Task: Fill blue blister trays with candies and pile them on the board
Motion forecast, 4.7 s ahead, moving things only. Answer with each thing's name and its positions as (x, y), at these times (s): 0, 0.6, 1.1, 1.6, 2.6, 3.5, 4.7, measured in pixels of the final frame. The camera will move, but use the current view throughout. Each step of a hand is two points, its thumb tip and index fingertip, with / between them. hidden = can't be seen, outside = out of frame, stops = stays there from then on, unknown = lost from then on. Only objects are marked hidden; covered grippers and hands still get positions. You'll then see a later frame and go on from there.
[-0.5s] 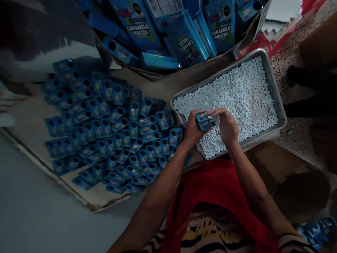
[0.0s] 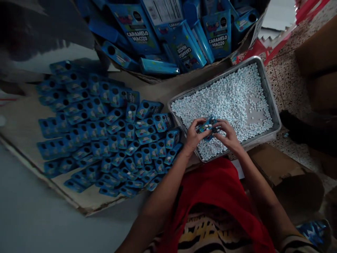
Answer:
blue candy container: (204, 126) (200, 115) (206, 109) (204, 114) (192, 111) (192, 111) (176, 111)
blue candy container: (210, 133) (210, 131) (210, 131) (210, 131) (210, 131) (210, 130) (141, 151)
left hand: (210, 130)/(204, 121) (199, 117)/(194, 108) (207, 116)/(203, 105) (208, 119)/(204, 109) (213, 140)/(196, 128) (204, 132)/(210, 125) (149, 154)/(139, 148)
right hand: (214, 133)/(214, 128) (222, 100)/(223, 102) (240, 91)/(231, 99) (228, 90)/(225, 101) (224, 104)/(226, 104) (239, 106)/(232, 111) (179, 118)/(186, 104)

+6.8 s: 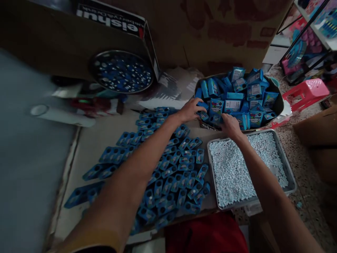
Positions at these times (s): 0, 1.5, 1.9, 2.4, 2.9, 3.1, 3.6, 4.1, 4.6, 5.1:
blue candy container: (202, 110) (212, 160) (208, 149) (212, 148) (221, 155) (231, 154) (234, 155) (236, 163) (237, 165) (236, 150)
blue candy container: (223, 122) (221, 161) (218, 153) (223, 151) (231, 159) (243, 158) (241, 162) (243, 169) (242, 170) (240, 156)
left hand: (199, 116)/(205, 112) (212, 158)/(214, 159) (214, 150)/(208, 148) (226, 150)/(214, 148) (232, 159)/(219, 155) (241, 158)/(233, 154) (242, 166)/(231, 154) (243, 173)/(237, 160) (241, 174)/(238, 160) (239, 164)/(234, 145)
right hand: (219, 123)/(218, 117) (215, 171)/(210, 161) (229, 149)/(225, 147) (235, 156)/(234, 154) (258, 163)/(259, 156) (253, 162)/(252, 155) (262, 158)/(258, 157) (266, 159)/(251, 154) (271, 160)/(255, 161) (255, 146)/(257, 141)

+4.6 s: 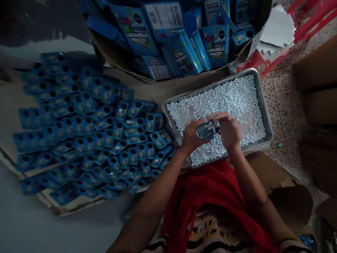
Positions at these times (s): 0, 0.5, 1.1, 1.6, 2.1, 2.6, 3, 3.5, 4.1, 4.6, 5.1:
blue candy container: (205, 127) (206, 108) (203, 127) (193, 135) (193, 139) (196, 131) (190, 116) (194, 121) (195, 125) stops
blue candy container: (209, 134) (208, 116) (205, 134) (195, 143) (192, 147) (191, 145) (191, 145) (191, 145) (191, 145) (191, 146) (195, 146)
left hand: (212, 137)/(206, 121) (209, 125)/(203, 102) (207, 138)/(202, 122) (204, 149)/(194, 131) (201, 149)/(193, 134) (198, 136)/(195, 126) (189, 121)/(187, 113) (196, 125)/(193, 116) (196, 129)/(196, 121) (197, 149)/(188, 140) (199, 147)/(196, 142)
right hand: (233, 119)/(214, 122) (232, 100)/(236, 93) (228, 109)/(227, 115) (213, 115)/(212, 121) (198, 127)/(197, 136) (211, 134)/(208, 127) (206, 125)/(212, 114) (218, 106)/(209, 116) (225, 124)/(226, 127) (215, 132)/(215, 140) (207, 141)/(201, 146)

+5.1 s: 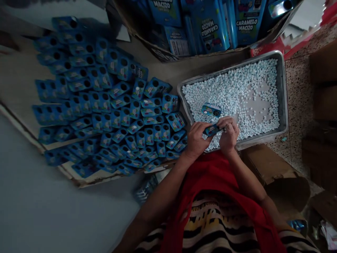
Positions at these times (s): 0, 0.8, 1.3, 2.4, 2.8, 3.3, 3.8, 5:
blue candy container: (211, 110) (211, 110) (211, 110) (211, 110) (211, 110) (211, 110) (211, 110) outside
blue candy container: (212, 130) (211, 132) (219, 129) (210, 126) (206, 129) (200, 132) (204, 131) (74, 207)
left hand: (214, 132)/(212, 126) (215, 135)/(208, 129) (223, 133)/(216, 126) (213, 129)/(207, 123) (210, 133)/(203, 125) (205, 136)/(198, 128) (212, 132)/(210, 125) (86, 201)/(87, 206)
right hand: (229, 123)/(221, 129) (214, 102)/(218, 93) (245, 112)/(240, 120) (227, 131)/(228, 121) (232, 121)/(230, 120) (229, 124)/(224, 127) (215, 133)/(211, 132) outside

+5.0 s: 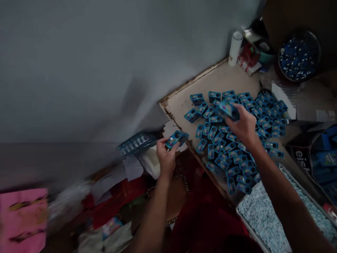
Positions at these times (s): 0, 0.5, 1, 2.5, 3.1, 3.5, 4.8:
blue candy container: (226, 110) (220, 88) (221, 91) (221, 91) (221, 91) hidden hidden
blue candy container: (176, 139) (192, 127) (192, 117) (192, 117) (192, 117) hidden hidden
pile of blue candy containers: (240, 135) (240, 135) (240, 135) (230, 126) (229, 121) (223, 116) (223, 116)
left hand: (180, 143)/(169, 141) (193, 131)/(186, 130) (191, 163)/(186, 160) (231, 171)/(227, 164) unknown
right hand: (226, 116)/(231, 107) (227, 81)/(227, 82) (267, 184)/(267, 179) unknown

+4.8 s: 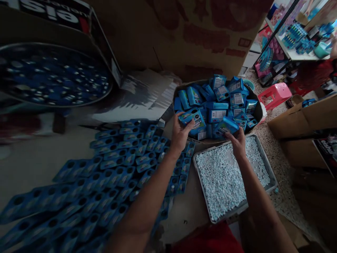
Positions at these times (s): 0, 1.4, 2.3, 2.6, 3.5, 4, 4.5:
blue candy container: (192, 120) (198, 151) (199, 164) (208, 156) (225, 157) (220, 165) (221, 166)
blue candy container: (230, 126) (207, 156) (206, 169) (212, 162) (232, 161) (222, 172) (223, 174)
left hand: (193, 120)/(185, 114) (204, 154)/(194, 151) (206, 171)/(198, 166) (214, 163)/(204, 156) (232, 161)/(226, 158) (225, 177)/(220, 163) (222, 177)/(221, 165)
right hand: (227, 131)/(231, 128) (206, 162)/(212, 162) (229, 158)/(228, 154) (231, 148)/(230, 146) (241, 166)/(237, 160) (247, 164)/(242, 165) (245, 161)/(238, 165)

